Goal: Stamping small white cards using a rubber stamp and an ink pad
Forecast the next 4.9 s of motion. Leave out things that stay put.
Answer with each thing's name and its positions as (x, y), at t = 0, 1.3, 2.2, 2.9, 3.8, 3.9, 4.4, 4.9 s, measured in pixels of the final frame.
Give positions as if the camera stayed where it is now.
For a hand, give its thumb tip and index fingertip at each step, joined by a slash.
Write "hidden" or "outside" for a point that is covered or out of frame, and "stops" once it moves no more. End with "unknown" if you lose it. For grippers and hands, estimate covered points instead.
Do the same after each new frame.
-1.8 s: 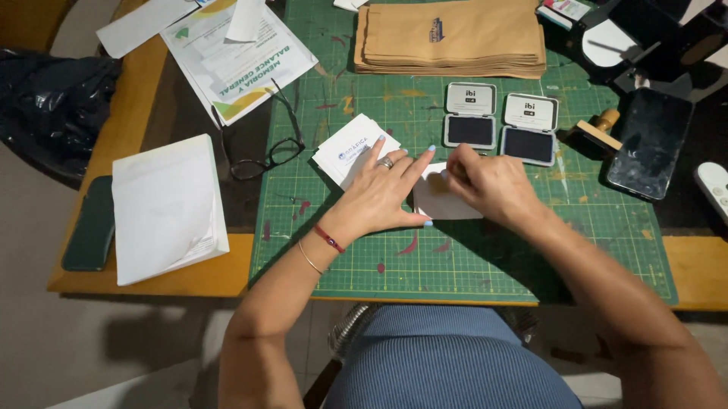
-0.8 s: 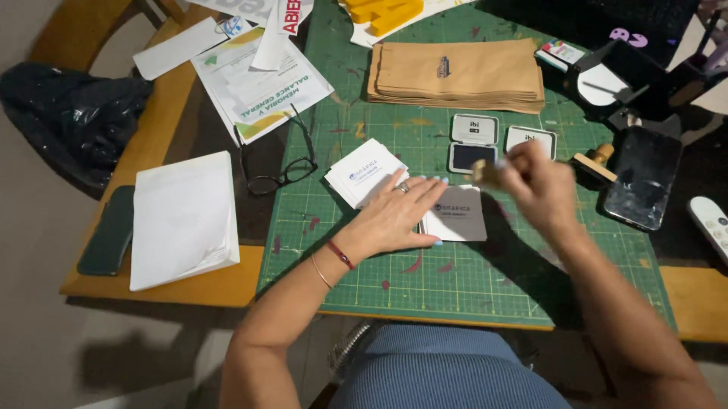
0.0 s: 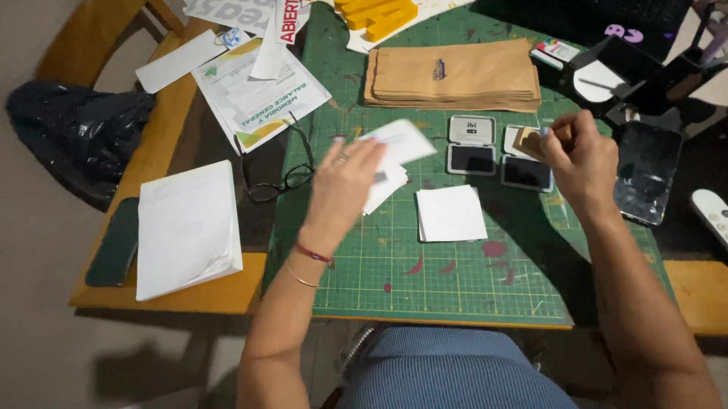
wooden rubber stamp: (539, 140) (528, 164) (529, 168) (527, 164) (450, 208) (452, 211) (451, 207) (524, 154)
small white card: (397, 143) (374, 173) (363, 178) stops
left hand: (373, 172)/(386, 148) (393, 188)/(368, 137) (434, 221)/(434, 173) (436, 250)/(439, 181) (436, 250)/(436, 172) (435, 250)/(436, 172) (436, 248)/(438, 176) (439, 250)/(452, 193)
right hand: (549, 133)/(559, 130) (531, 155)/(543, 148) (530, 157)/(543, 149) (532, 153)/(546, 147) (442, 211)/(456, 198) (444, 212)/(456, 198) (446, 211)/(450, 196) (530, 149)/(539, 143)

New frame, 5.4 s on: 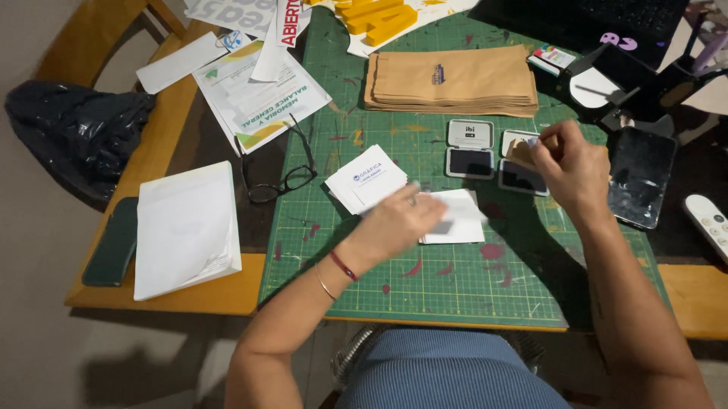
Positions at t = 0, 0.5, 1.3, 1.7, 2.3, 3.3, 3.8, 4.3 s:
wooden rubber stamp: (528, 150) (531, 156) (534, 158) (529, 160) (532, 159) (484, 179) (454, 205) (452, 206)
small white card: (446, 212) (373, 178) (364, 178) stops
left hand: (428, 209)/(441, 211) (361, 190)/(360, 202) (433, 221)/(431, 173) (435, 227)/(436, 184) (434, 227)/(435, 183) (441, 247)/(437, 180) stops
right hand: (537, 143)/(546, 141) (540, 151)/(552, 146) (542, 150)/(554, 147) (541, 151)/(549, 148) (539, 152)/(548, 149) (495, 175)/(502, 161) (447, 207)/(452, 192) (446, 210)/(455, 198)

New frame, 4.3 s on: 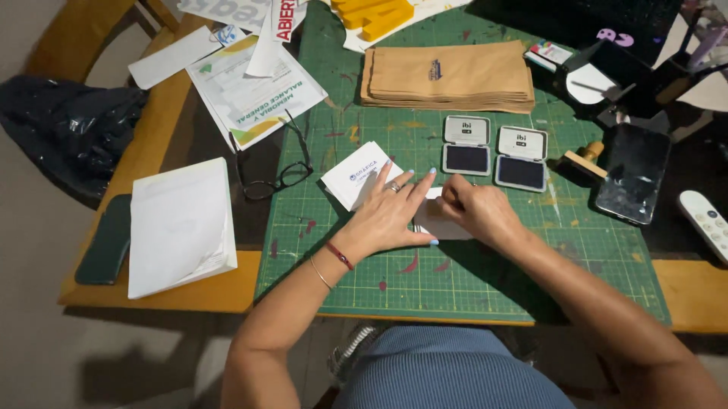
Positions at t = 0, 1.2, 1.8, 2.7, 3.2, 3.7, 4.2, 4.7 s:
wooden rubber stamp: (448, 204) (449, 206) (527, 147) (524, 166) (520, 167) stops
small white card: (445, 215) (445, 215) (445, 215) (398, 150) (372, 171) (360, 174) stops
left hand: (434, 244)/(434, 176) (434, 221)/(432, 200) (441, 252)/(445, 210) (384, 176)/(393, 159) (390, 200)/(361, 181) (395, 190)/(366, 135) (417, 198)/(402, 146) (426, 214)/(429, 179)
right hand: (442, 208)/(451, 196) (442, 210)/(446, 196) (533, 140)/(541, 137) (533, 157)/(536, 154) (529, 161)/(536, 162) (529, 161)/(533, 160) stops

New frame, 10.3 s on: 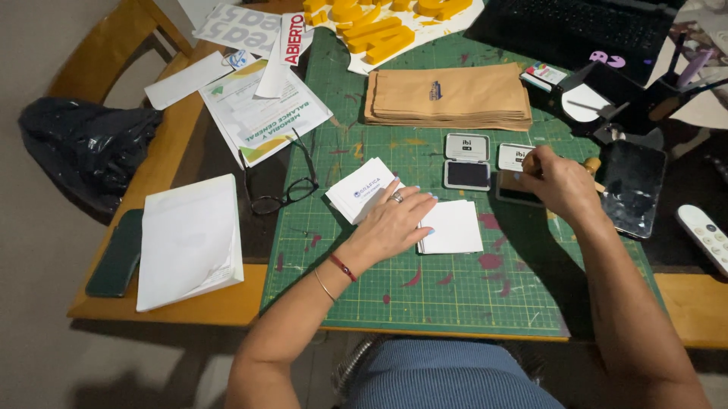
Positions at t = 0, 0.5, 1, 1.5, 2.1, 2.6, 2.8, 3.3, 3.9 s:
wooden rubber stamp: (518, 178) (517, 178) (517, 179) (518, 181) (523, 183) (479, 199) (459, 218) (451, 220) (463, 200)
left hand: (430, 231)/(434, 201) (429, 230)/(434, 200) (429, 229)/(433, 200) (429, 229)/(434, 199) (431, 230)/(432, 200) (426, 221)/(425, 186) (412, 207)/(416, 175) (418, 212)/(425, 183) (432, 225)/(433, 193)
right hand: (523, 178)/(534, 167) (518, 177)/(530, 162) (522, 178)/(533, 165) (525, 180)/(536, 166) (524, 183)/(538, 170) (480, 199)/(488, 179) (451, 224)/(455, 204) (446, 227)/(453, 210) (470, 207)/(473, 188)

